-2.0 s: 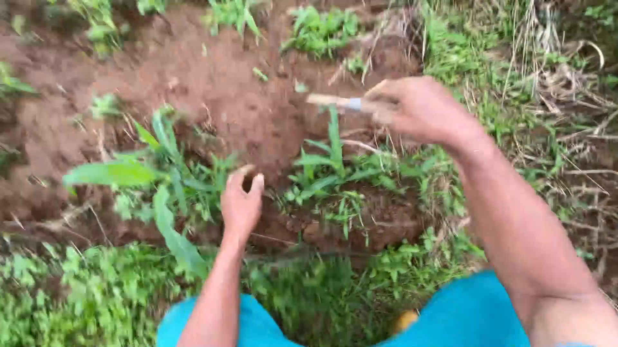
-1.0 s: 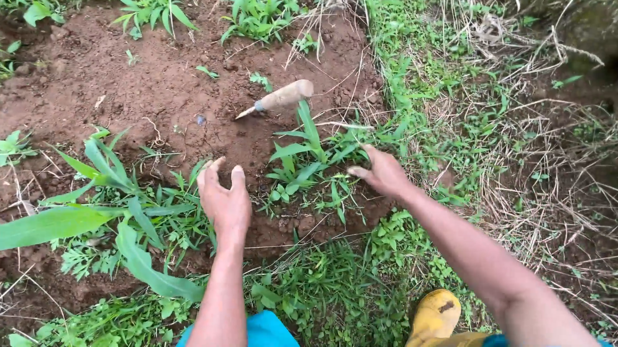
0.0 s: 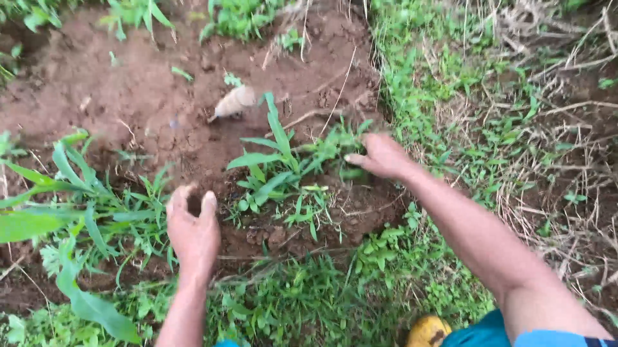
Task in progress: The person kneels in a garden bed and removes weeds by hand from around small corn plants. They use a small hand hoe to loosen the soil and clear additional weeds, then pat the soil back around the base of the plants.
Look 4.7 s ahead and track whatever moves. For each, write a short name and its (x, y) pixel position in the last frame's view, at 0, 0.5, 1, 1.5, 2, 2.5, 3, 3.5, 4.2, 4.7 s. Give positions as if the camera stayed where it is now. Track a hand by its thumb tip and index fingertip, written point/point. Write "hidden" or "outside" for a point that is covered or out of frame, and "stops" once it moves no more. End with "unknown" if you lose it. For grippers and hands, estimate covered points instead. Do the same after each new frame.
bunch of grassy weeds: (340, 145) (354, 115) (346, 137) (333, 167) (322, 195) (259, 193) (259, 303) hidden hidden hidden
left hand: (209, 199)/(197, 188) (211, 203)/(197, 192) (202, 204)/(192, 192) (194, 203)/(187, 190) (183, 206)/(178, 190) (162, 203)/(165, 187) (143, 200)/(151, 185) (145, 209)/(151, 191) (137, 206)/(145, 189) (128, 211)/(137, 192)
right hand: (345, 161)/(364, 156) (357, 112)/(362, 114) (356, 138)/(345, 138) (334, 195)/(333, 182) (325, 198)/(327, 198) (257, 201)/(258, 194) (271, 323)/(286, 334) (233, 238)/(233, 238) (305, 163)/(310, 160) (305, 185)/(315, 187)

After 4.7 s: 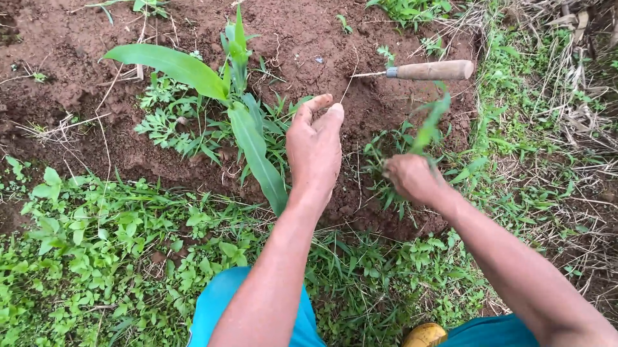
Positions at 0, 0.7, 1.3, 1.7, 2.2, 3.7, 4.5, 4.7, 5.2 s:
right hand: (400, 167)/(405, 173) (402, 189)/(400, 194) (395, 250)/(397, 247) (404, 207)/(408, 203) (363, 173)/(366, 162) (395, 140)/(399, 142) (410, 144)/(422, 149) (425, 136)/(425, 146) (417, 152)/(417, 159)

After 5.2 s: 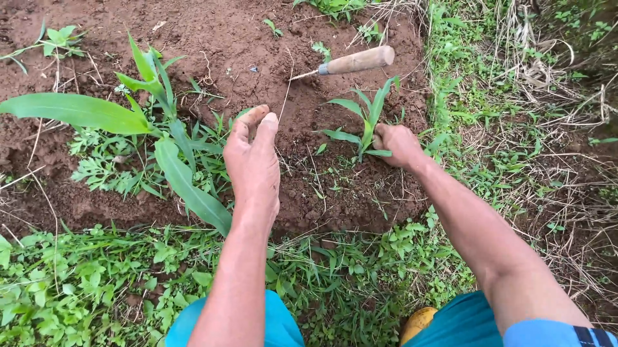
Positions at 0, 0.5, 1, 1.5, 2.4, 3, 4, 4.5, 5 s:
left hand: (275, 121)/(266, 108) (277, 120)/(269, 109) (276, 119)/(266, 109) (273, 117)/(263, 107) (273, 117)/(263, 106) (257, 119)/(251, 107) (257, 112)/(253, 100) (258, 113)/(255, 101) (248, 112)/(246, 100)
right hand: (377, 141)/(379, 147) (368, 154)/(375, 152) (395, 131)/(401, 135) (434, 104)/(430, 104) (353, 217)/(347, 222) (342, 121)/(341, 122) (349, 135)/(358, 135) (351, 165)/(354, 160) (322, 161)/(325, 162)

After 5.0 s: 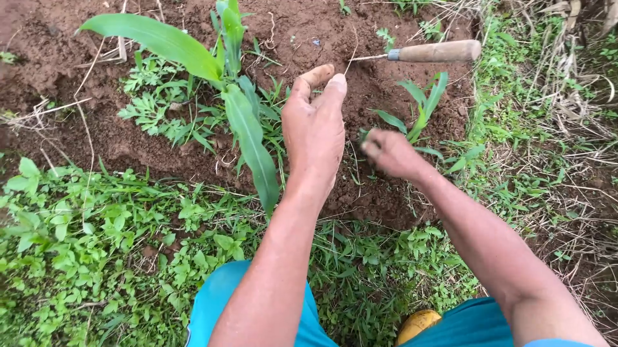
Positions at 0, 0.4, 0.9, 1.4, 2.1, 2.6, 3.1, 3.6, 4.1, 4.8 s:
left hand: (334, 80)/(327, 69) (330, 76)/(324, 64) (334, 76)/(328, 62) (332, 80)/(327, 69) (332, 84)/(328, 74) (338, 82)/(334, 74) (346, 88)/(333, 75) stops
right hand: (363, 149)/(364, 151) (365, 143)/(368, 150) (366, 140)/(365, 146) (348, 156)/(358, 163) (362, 213)/(369, 210) (368, 196)/(371, 205) (391, 163)/(392, 153) (385, 165)/(391, 159) (388, 182)/(390, 195) (378, 151)/(380, 151)

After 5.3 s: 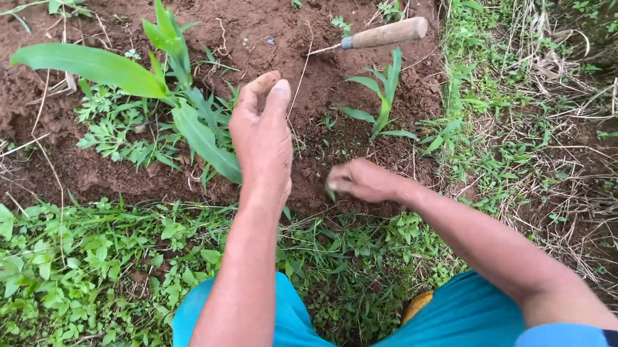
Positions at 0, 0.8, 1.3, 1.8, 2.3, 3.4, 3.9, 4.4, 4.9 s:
broad-leaved weed clump: (439, 137) (439, 137) (439, 137) (439, 137) (439, 137) (432, 144) (415, 139) (493, 133) hidden
left hand: (286, 86)/(275, 75) (302, 107)/(284, 88) (307, 114)/(293, 97) (312, 115)/(297, 97) (314, 112)/(302, 97) (330, 118)/(318, 108) (330, 115)/(315, 104) (331, 109)/(318, 101) (332, 114)/(319, 104)
right hand: (332, 188)/(331, 197) (419, 99)/(415, 100) (402, 118)/(404, 122) (389, 122)/(395, 125) (454, 147)/(438, 120) (437, 151)/(431, 136) (424, 150)/(422, 147) (475, 149)/(480, 150) (435, 152)/(430, 151)

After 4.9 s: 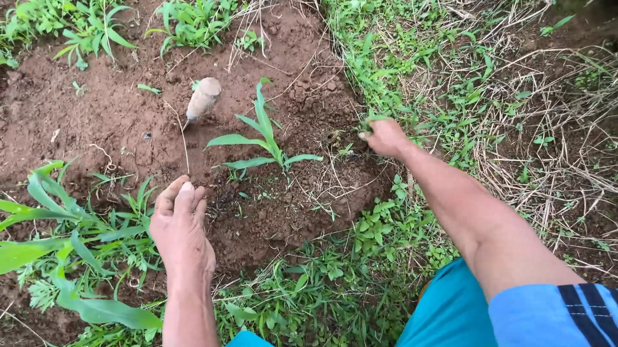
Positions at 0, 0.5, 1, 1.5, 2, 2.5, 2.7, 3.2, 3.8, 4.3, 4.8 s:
wooden-handled weeding tool: (201, 101) (201, 101) (201, 101) (201, 101) (206, 118) (244, 241) (220, 222) (272, 241) (281, 287) (232, 263) (242, 256)
thin dry stalk with roots: (185, 151) (185, 151) (185, 151) (185, 151) (185, 151) (185, 151) (185, 151) (218, 183) (87, 180) (112, 214) (110, 201)
left hand: (191, 187)/(184, 179) (209, 179)/(200, 170) (196, 180)/(188, 171) (159, 195)/(145, 184) (161, 229)/(173, 217) (141, 226)/(143, 217) (145, 228)/(148, 215) (202, 212)/(202, 208) (99, 196)/(96, 201) (60, 240)/(69, 235) (79, 226)/(85, 223)
right hand: (364, 140)/(362, 140) (338, 159)/(351, 147) (355, 171)/(356, 168) (195, 111)/(179, 74) (222, 111)/(242, 108) (243, 260)/(255, 242) (212, 232)/(227, 218) (274, 256)/(272, 240) (288, 309)/(294, 281) (231, 271)/(233, 261) (245, 265)/(244, 256)

